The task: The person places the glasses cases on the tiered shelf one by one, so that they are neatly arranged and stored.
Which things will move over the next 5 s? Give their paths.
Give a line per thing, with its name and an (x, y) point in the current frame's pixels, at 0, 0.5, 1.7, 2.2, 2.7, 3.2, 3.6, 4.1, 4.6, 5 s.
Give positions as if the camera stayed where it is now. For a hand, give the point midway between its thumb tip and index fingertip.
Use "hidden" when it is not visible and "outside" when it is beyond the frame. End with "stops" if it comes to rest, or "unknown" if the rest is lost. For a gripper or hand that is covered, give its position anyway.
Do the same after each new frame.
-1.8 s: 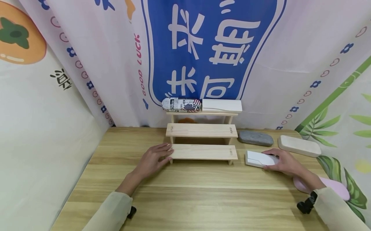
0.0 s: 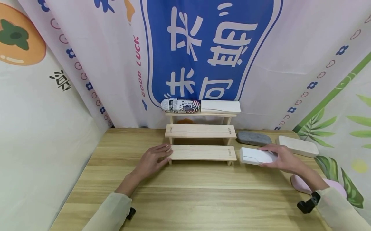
white rectangular glasses case: (259, 157) (255, 156) (246, 153) (241, 151) (237, 148) (232, 146) (227, 144) (220, 142) (214, 139) (208, 137)
right hand: (253, 157) (250, 157) (243, 154) (238, 151) (234, 149) (228, 147) (222, 144) (215, 142) (209, 139) (203, 137)

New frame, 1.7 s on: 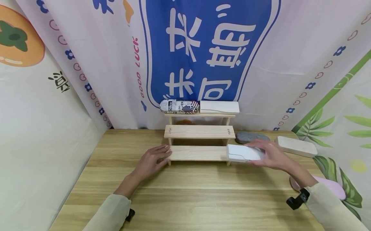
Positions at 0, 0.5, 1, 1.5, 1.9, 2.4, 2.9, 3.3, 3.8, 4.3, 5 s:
white rectangular glasses case: (245, 153) (240, 151) (236, 149) (231, 146) (226, 144) (219, 142) (213, 139) (207, 137) (202, 136) (197, 135) (188, 132)
right hand: (242, 154) (237, 152) (233, 149) (227, 147) (222, 145) (215, 142) (208, 139) (202, 137) (196, 137) (191, 136) (183, 132)

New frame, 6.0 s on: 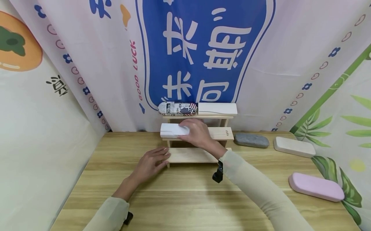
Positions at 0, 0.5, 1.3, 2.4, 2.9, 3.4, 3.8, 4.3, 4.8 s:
right hand: (173, 131) (171, 131) (170, 129) (171, 130) (175, 132) (180, 133) (190, 136) (203, 138) (215, 142)

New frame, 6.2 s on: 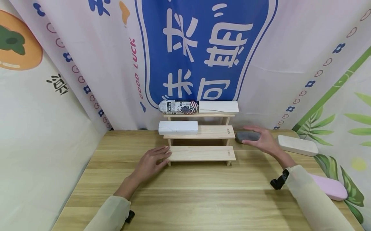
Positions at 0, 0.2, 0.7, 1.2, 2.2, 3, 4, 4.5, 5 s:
right hand: (238, 135) (239, 135) (242, 136) (244, 137) (245, 140) (246, 143) (249, 138) (249, 135) (248, 133)

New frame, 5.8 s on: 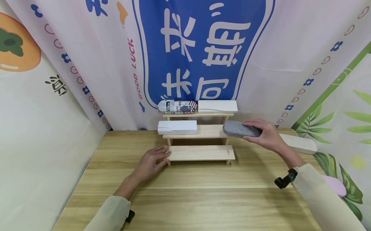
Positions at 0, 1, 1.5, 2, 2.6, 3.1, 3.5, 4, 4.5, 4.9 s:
gray oval glasses case: (242, 130) (231, 128) (227, 128) (225, 128) (222, 127) (220, 127) stops
right hand: (238, 131) (226, 130) (222, 129) (220, 129) (216, 129) (214, 129) stops

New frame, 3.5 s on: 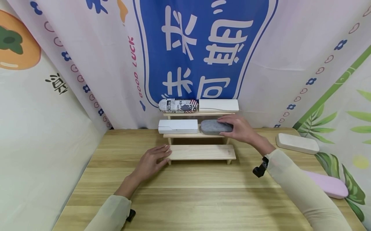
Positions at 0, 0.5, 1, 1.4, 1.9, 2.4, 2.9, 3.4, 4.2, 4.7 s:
right hand: (213, 128) (213, 128) (212, 128) (214, 128) (221, 129) (229, 133) (237, 137) (243, 143) (253, 156) (261, 160)

